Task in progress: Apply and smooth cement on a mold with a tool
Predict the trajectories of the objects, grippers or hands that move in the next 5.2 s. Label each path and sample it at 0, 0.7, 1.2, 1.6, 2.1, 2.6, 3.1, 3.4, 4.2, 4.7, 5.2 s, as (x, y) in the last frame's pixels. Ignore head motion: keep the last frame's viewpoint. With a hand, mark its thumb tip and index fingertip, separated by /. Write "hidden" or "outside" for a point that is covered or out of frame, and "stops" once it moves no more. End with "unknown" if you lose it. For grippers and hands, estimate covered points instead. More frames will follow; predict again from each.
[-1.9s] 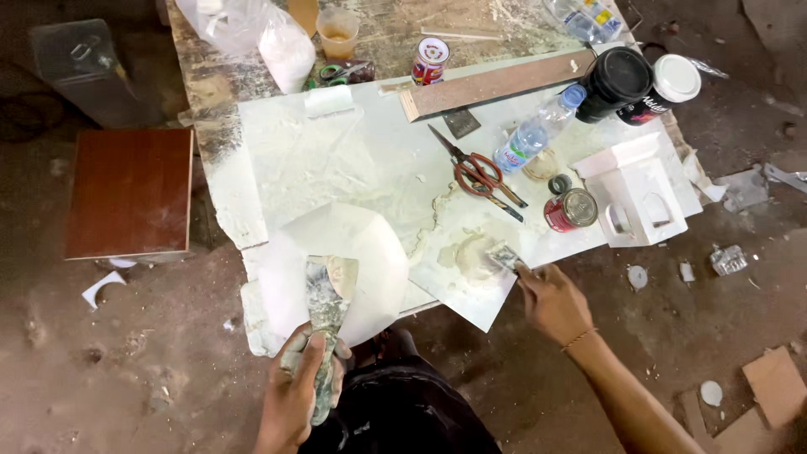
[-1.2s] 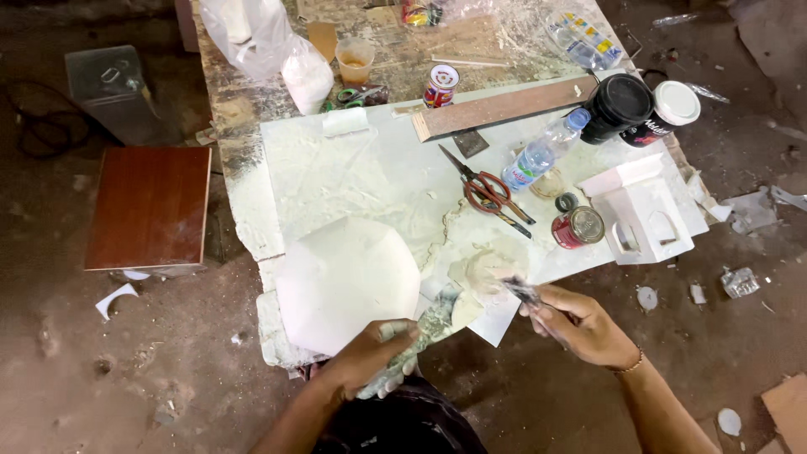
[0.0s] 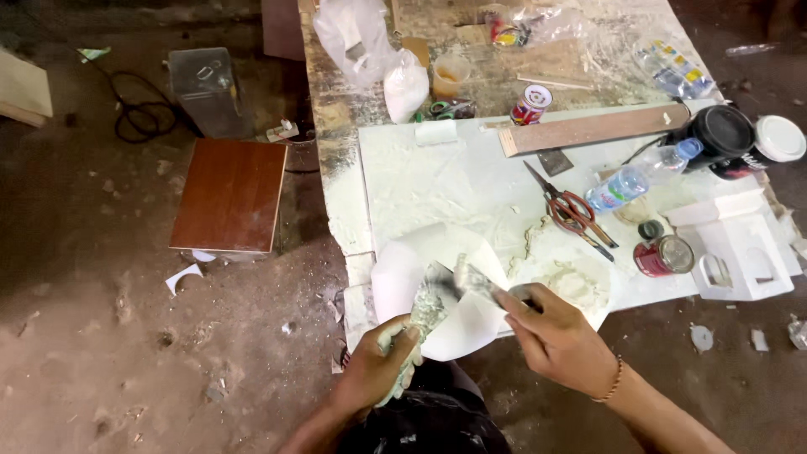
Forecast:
wide putty knife with pale green cement-crusted handle: (422, 318) (466, 295) (452, 301) (448, 290) (436, 306) (374, 293) (372, 316) (399, 311) (370, 345) (303, 374) (321, 352)
putty knife with orange-tipped handle: (494, 291) (526, 257) (549, 233) (543, 296) (550, 235) (523, 253) (534, 296) (542, 304) (425, 325) (511, 292) (481, 275)
left hand: (415, 329)/(412, 315) (465, 304)/(470, 321) (450, 318)/(449, 307) (441, 313)/(447, 287) (427, 326)/(424, 305) (379, 308)/(383, 300) (381, 335)/(388, 342) (408, 333)/(396, 310) (371, 360)/(379, 354) (318, 413)/(304, 392) (319, 375)/(305, 373)
right hand: (513, 319)/(494, 293) (552, 272)/(516, 261) (572, 237)/(540, 241) (538, 283)/(510, 280) (571, 252)/(542, 233) (545, 275)/(519, 246) (543, 289)/(519, 274) (551, 305)/(529, 288) (433, 345)/(422, 321) (517, 307)/(504, 288) (487, 294)/(470, 277)

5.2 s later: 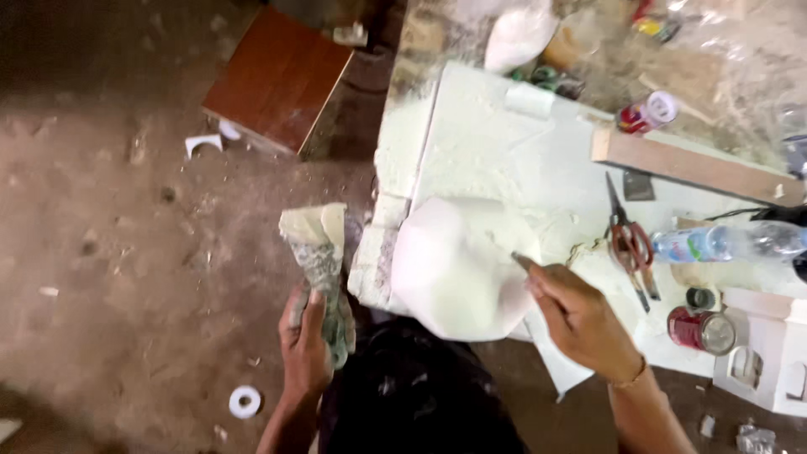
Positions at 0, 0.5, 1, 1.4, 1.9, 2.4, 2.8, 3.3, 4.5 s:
wide putty knife with pale green cement-crusted handle: (324, 275) (328, 316) (350, 311) (347, 309) (348, 330) (345, 307) (340, 344) (381, 317) (390, 312)
putty knife with orange-tipped handle: (533, 269) (454, 335) (457, 343) (436, 288) (448, 282) (467, 271) (458, 273) (483, 333) (469, 283)
left hand: (316, 299)/(299, 287) (336, 326)/(333, 305) (346, 331)/(342, 308) (340, 332)/(361, 314) (333, 346)/(331, 368) (330, 329)/(339, 349) (324, 358)/(340, 370) (372, 331)/(368, 313) (380, 325)/(391, 307)
right hand: (531, 291)/(519, 265) (468, 326)/(445, 302) (462, 330)/(444, 311) (458, 302)/(426, 285) (459, 282)/(457, 303) (476, 284)/(468, 294) (479, 278)/(451, 272) (481, 321)/(471, 330) (489, 294)/(462, 278)

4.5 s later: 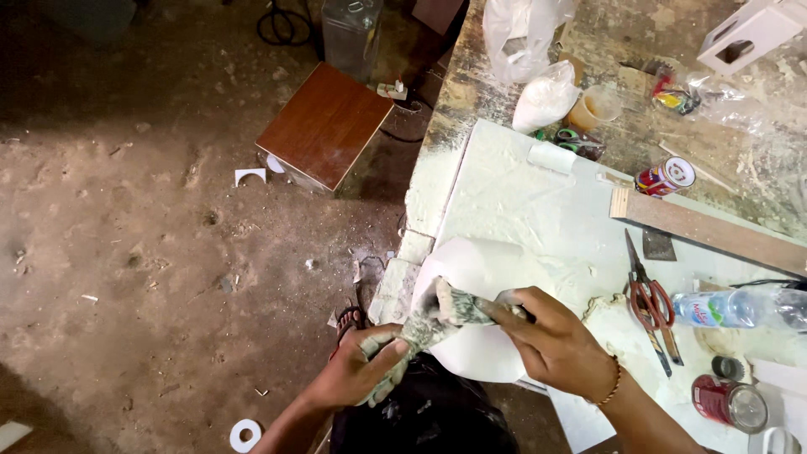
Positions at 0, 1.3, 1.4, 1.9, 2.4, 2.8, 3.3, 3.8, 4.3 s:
wide putty knife with pale green cement-crusted handle: (414, 335) (424, 318) (422, 314) (424, 331) (434, 341) (413, 341) (405, 345) (412, 310) (379, 296)
putty knife with orange-tipped handle: (489, 311) (507, 345) (509, 348) (496, 317) (498, 310) (542, 302) (532, 291) (493, 289) (606, 278)
left hand: (404, 344)/(414, 333) (408, 344)/(412, 315) (400, 343)/(408, 311) (424, 343)/(421, 323) (430, 343)/(428, 330) (403, 348)/(415, 334) (391, 361)/(398, 340) (416, 335)/(401, 316) (388, 314)/(364, 294)
right hand: (508, 325)/(484, 305) (503, 333)/(483, 340) (505, 336)/(496, 355) (526, 332)/(493, 312) (523, 323)/(493, 307) (561, 307)/(541, 313) (543, 290)/(556, 313) (515, 308)/(484, 284) (601, 286)/(590, 267)

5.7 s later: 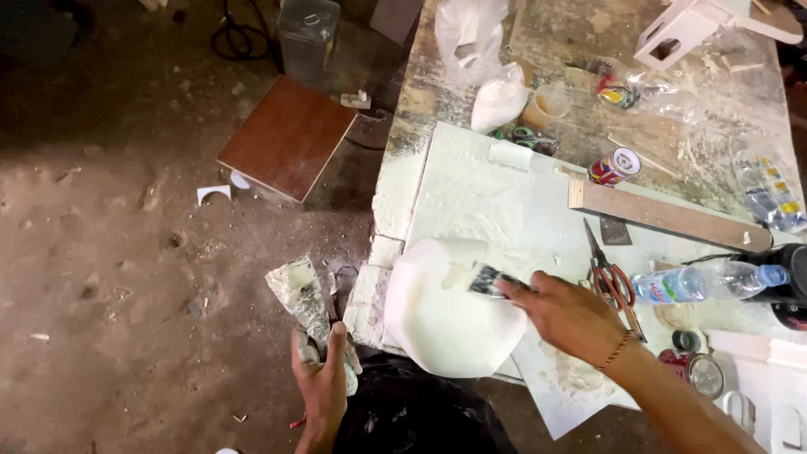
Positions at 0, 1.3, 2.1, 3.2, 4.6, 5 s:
wide putty knife with pale green cement-crusted handle: (315, 322) (296, 268) (289, 275) (280, 273) (299, 274) (295, 274)
putty knife with orange-tipped handle: (507, 286) (491, 304) (479, 291) (419, 294) (464, 249) (481, 262)
left hand: (339, 330)/(292, 325) (308, 286)/(276, 273) (300, 289)/(274, 279) (293, 285)/(267, 272) (306, 294)/(287, 274) (305, 292)/(281, 278)
right hand: (539, 310)/(532, 310) (498, 345)/(485, 301) (501, 334)/(472, 290) (415, 328)/(423, 283) (480, 261)/(463, 251) (495, 278)/(484, 263)

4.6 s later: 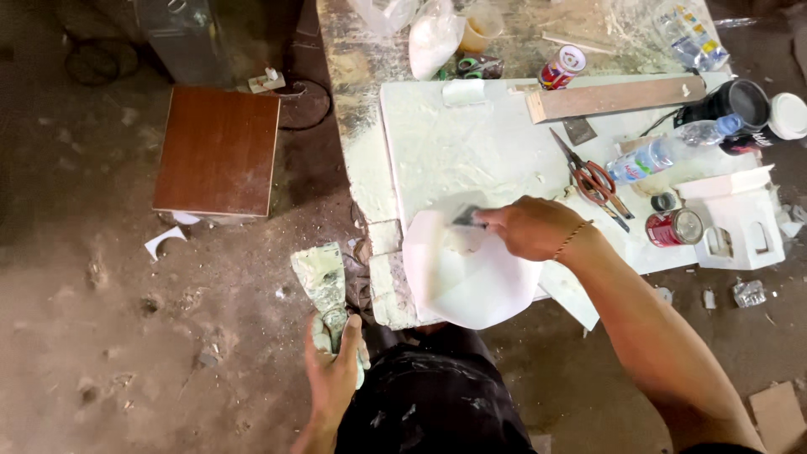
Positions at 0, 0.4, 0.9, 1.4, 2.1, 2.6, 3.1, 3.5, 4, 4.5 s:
wide putty knife with pale green cement-crusted handle: (332, 306) (326, 308) (330, 306) (331, 311) (331, 311) (333, 315) (340, 313) (353, 310) (359, 316) (360, 316)
putty knife with orange-tipped handle: (477, 218) (500, 225) (477, 235) (451, 231) (516, 261) (482, 229) (491, 228) (472, 208) (504, 234) (485, 229)
left hand: (352, 325)/(316, 310) (348, 323)/(310, 315) (353, 319)/(342, 311) (351, 327)/(314, 309) (352, 326)/(315, 309) (354, 328)/(317, 314) (363, 327)/(326, 316) (374, 326)/(333, 308) (380, 332)/(345, 309) (381, 331)/(346, 307)
right hand: (499, 225)/(474, 219) (522, 237)/(500, 224) (493, 256)/(476, 231) (489, 239)/(467, 243) (539, 277)/(515, 258) (505, 240)/(480, 226) (510, 245)/(488, 225) (519, 213)/(478, 217) (541, 245)/(505, 245) (532, 248)/(489, 241)

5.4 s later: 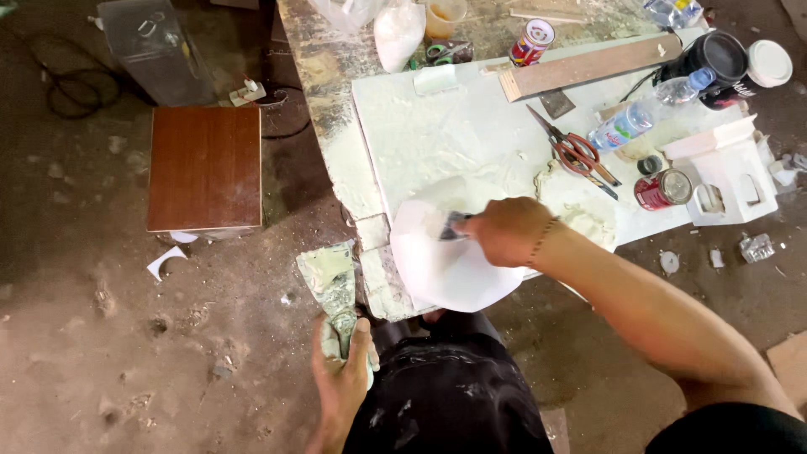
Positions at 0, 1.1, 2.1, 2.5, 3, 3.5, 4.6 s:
wide putty knife with pale green cement-crusted handle: (338, 308) (353, 313) (535, 208) (557, 200) (538, 212) (530, 292) (362, 223)
putty knife with orange-tipped handle: (459, 224) (479, 329) (651, 250) (699, 242) (692, 234) (577, 251) (484, 243)
left hand: (364, 324)/(358, 319) (363, 333)/(362, 323) (542, 225)/(525, 229) (562, 222)/(535, 218) (544, 235)/(518, 229) (544, 299)/(505, 287) (365, 229)/(352, 219)
right hand: (504, 229)/(455, 232) (483, 307)/(452, 337) (656, 228)/(647, 244) (708, 222)/(695, 254) (697, 216)/(699, 231) (571, 267)/(574, 253) (493, 246)/(477, 258)

